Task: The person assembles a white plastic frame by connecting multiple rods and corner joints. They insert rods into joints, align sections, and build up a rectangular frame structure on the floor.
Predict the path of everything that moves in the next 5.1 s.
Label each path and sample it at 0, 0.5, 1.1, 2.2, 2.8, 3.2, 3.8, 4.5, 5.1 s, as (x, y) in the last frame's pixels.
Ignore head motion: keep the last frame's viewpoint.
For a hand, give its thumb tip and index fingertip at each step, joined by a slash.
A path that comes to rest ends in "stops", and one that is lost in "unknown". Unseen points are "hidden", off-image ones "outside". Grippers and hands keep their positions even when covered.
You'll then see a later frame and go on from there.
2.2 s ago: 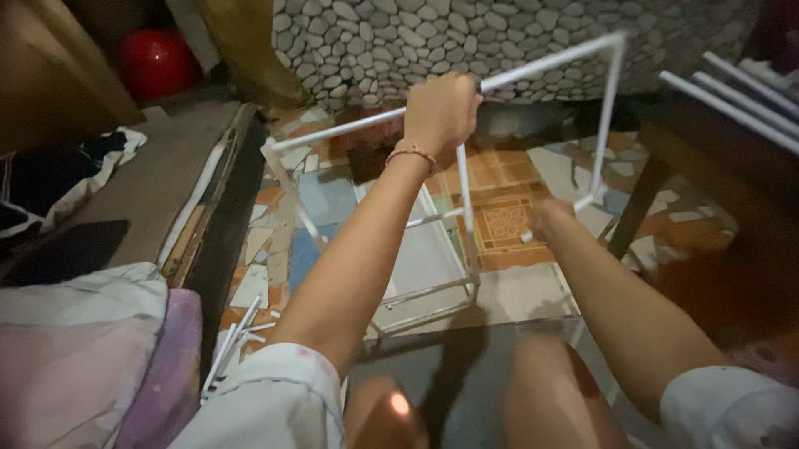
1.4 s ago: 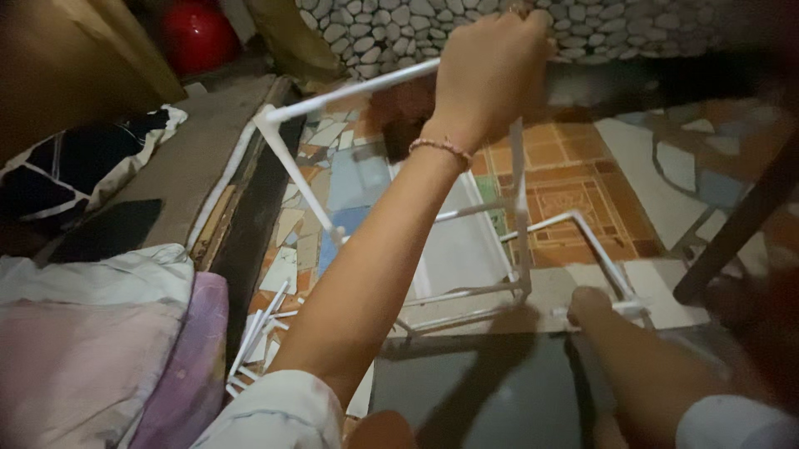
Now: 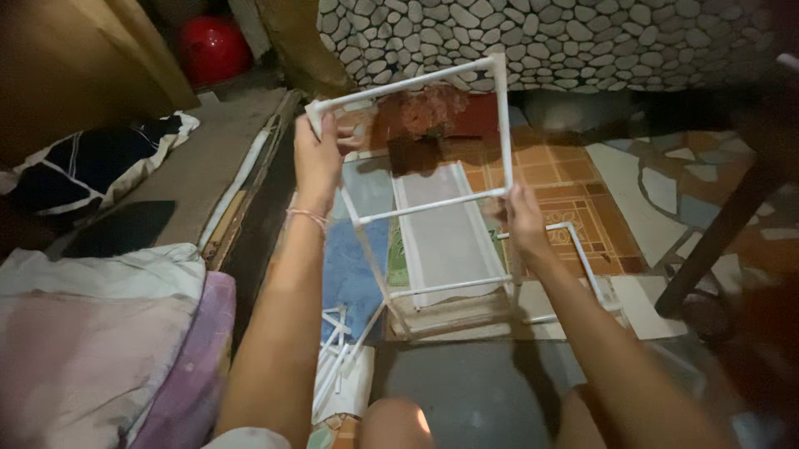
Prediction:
white plastic ladder-shaped rack frame: (431, 208) (435, 208) (415, 191) (413, 185) (405, 187) (401, 207) (403, 209) (397, 185) (446, 174)
left hand: (330, 119)/(332, 123) (507, 174)/(498, 161) (511, 152)/(498, 146) (518, 126)/(519, 121) (519, 130)/(522, 132) (511, 161)/(505, 179) (519, 152)/(501, 176) (499, 125)/(488, 137) (366, 108)/(357, 107)
right hand: (517, 189)/(502, 197) (498, 209)/(495, 207) (486, 175)/(491, 202) (494, 159)/(494, 181) (484, 199)/(498, 206) (482, 208)/(493, 211) (486, 180)/(491, 200) (479, 189)/(486, 203) (523, 169)/(523, 176)

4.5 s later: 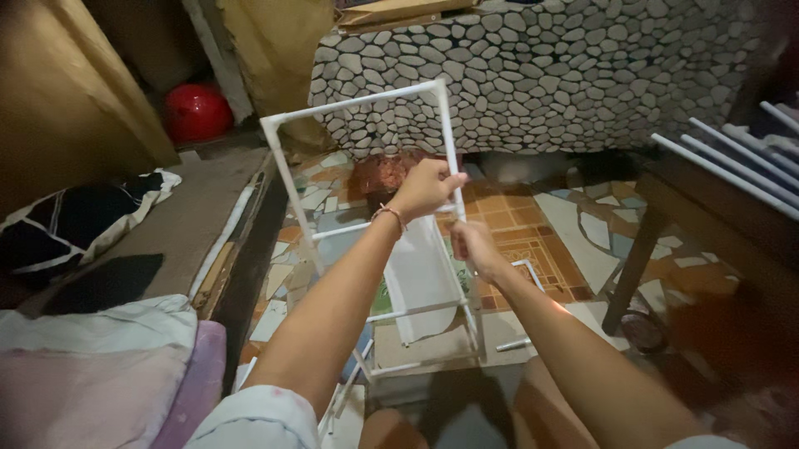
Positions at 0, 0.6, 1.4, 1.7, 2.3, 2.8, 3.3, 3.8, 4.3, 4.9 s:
white plastic ladder-shaped rack frame: (387, 224) (424, 214) (473, 200) (480, 201) (482, 203) (483, 205) (478, 205) (481, 208) (494, 202) (494, 205)
left hand: (463, 179)/(455, 187) (375, 173)/(367, 171) (407, 210)/(419, 220) (416, 210)/(428, 224) (415, 217)/(426, 229) (416, 224)/(427, 226) (419, 224)/(430, 221) (425, 225)/(430, 229) (437, 209)/(437, 203) (434, 218)/(439, 233)
right hand: (451, 226)/(457, 237) (483, 210)/(483, 215) (412, 144)/(423, 158) (399, 182)/(418, 203) (408, 189)/(417, 197) (408, 193)/(419, 204) (414, 211)/(443, 197) (417, 182)/(413, 193) (431, 152)/(433, 182) (434, 158)/(438, 185)

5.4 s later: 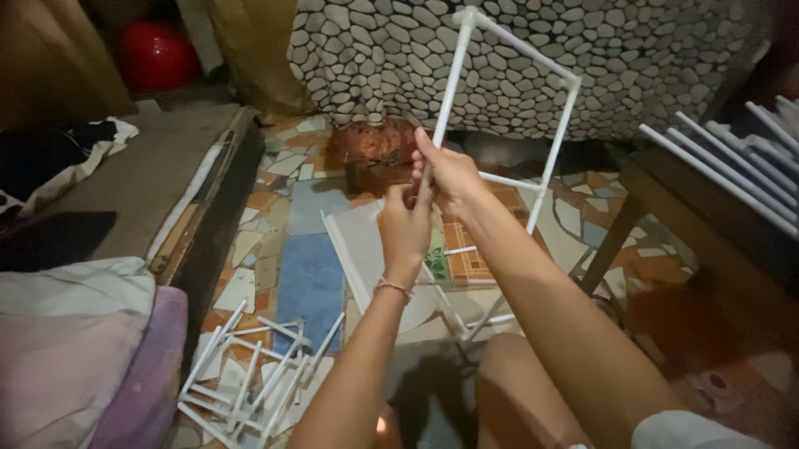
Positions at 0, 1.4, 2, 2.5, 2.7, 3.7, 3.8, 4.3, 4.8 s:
white plastic ladder-shaped rack frame: (487, 185) (480, 185) (487, 186) (486, 181) (483, 186) (482, 201) (478, 200) (470, 189) (475, 189)
left hand: (426, 188)/(417, 194) (413, 195)/(425, 208) (430, 191)/(425, 183) (418, 185)/(419, 178) (414, 184)/(423, 191) (415, 203)/(422, 219) (414, 200)/(419, 207) (413, 198)/(414, 194) (419, 196)/(421, 210)
right hand: (421, 131)/(419, 155) (427, 130)/(422, 167) (418, 152)/(412, 157) (414, 146)/(410, 151) (411, 153)/(406, 159) (400, 177)/(428, 181) (399, 182)/(425, 188) (407, 171)/(419, 178) (417, 163)/(429, 171)

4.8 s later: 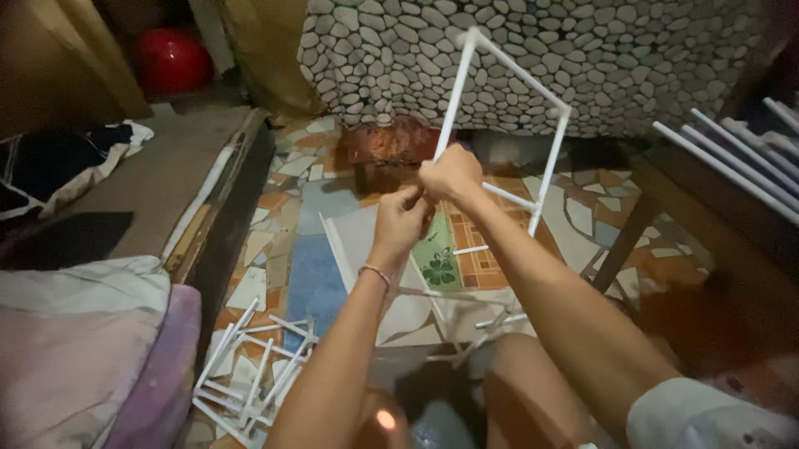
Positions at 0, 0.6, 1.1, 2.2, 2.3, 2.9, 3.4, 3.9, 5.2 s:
white plastic ladder-shaped rack frame: (484, 191) (485, 195) (422, 190) (349, 227) (341, 229) (333, 225) (325, 237) (315, 230) (341, 230)
left hand: (428, 197)/(430, 212) (426, 195)/(430, 215) (350, 187)/(357, 217) (422, 195)/(410, 190) (418, 197)/(408, 194) (415, 210)/(415, 206) (403, 203)/(395, 196) (379, 184)/(375, 184) (385, 209)/(399, 188)
right hand: (426, 165)/(438, 172) (418, 175)/(438, 181) (468, 175)/(484, 161) (417, 226)/(413, 233) (410, 237)/(408, 237) (392, 234)/(407, 250) (390, 235)/(394, 251) (389, 230)/(377, 213) (406, 223)/(419, 240)

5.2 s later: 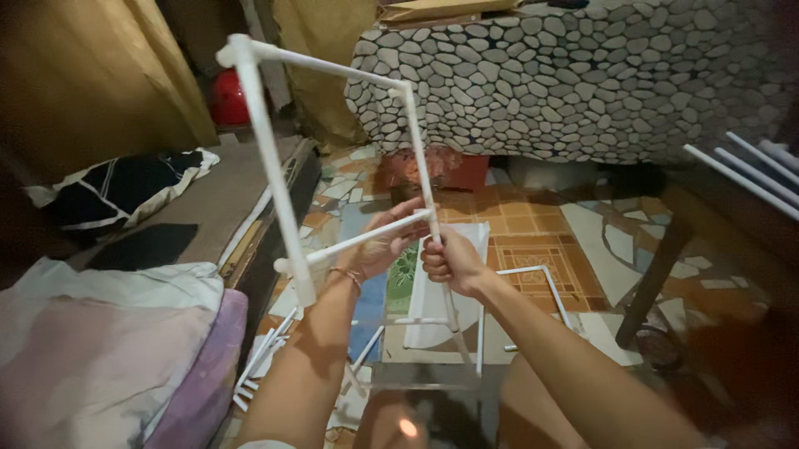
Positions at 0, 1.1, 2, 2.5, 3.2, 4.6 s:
white plastic ladder-shaped rack frame: (375, 237) (432, 224) (427, 223) (437, 220) (440, 219) (410, 226)
left hand: (413, 218)/(427, 201) (447, 194)/(420, 199) (420, 204)/(422, 212) (439, 205)/(441, 206) (406, 164)/(436, 201) (438, 195)/(452, 209)
right hand: (433, 233)/(444, 249) (421, 226)/(427, 239) (422, 225)/(412, 236) (432, 227)/(432, 241) (435, 220)/(435, 243) (444, 218)/(439, 241)

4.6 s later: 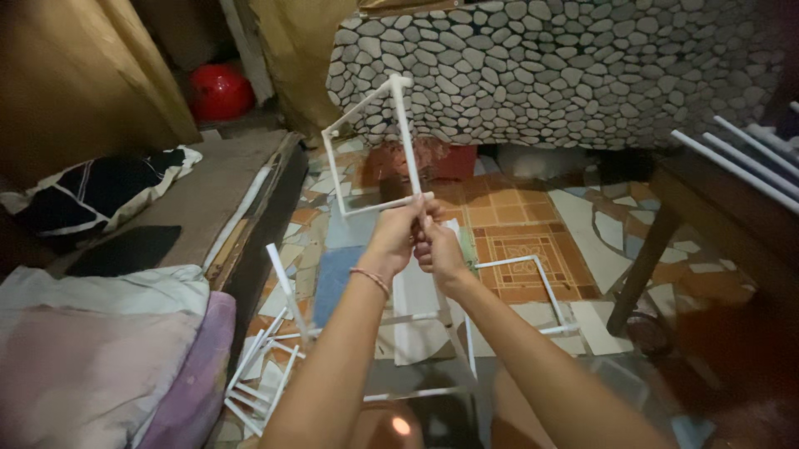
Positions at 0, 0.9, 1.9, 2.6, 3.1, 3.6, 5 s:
white plastic ladder-shaped rack frame: (393, 224) (387, 231) (365, 227) (357, 230) (356, 229) (354, 231) (353, 249)
left hand: (421, 192)/(436, 206) (418, 202)/(438, 211) (425, 208)/(428, 227) (398, 196)/(413, 207) (395, 204)/(405, 216) (401, 208)/(409, 220) (399, 230)/(386, 227)
right hand: (428, 214)/(424, 238) (411, 240)/(432, 247) (403, 242)/(400, 244) (404, 234)/(418, 244) (407, 233)/(421, 247) (409, 238)/(415, 253) (386, 262)/(382, 271)

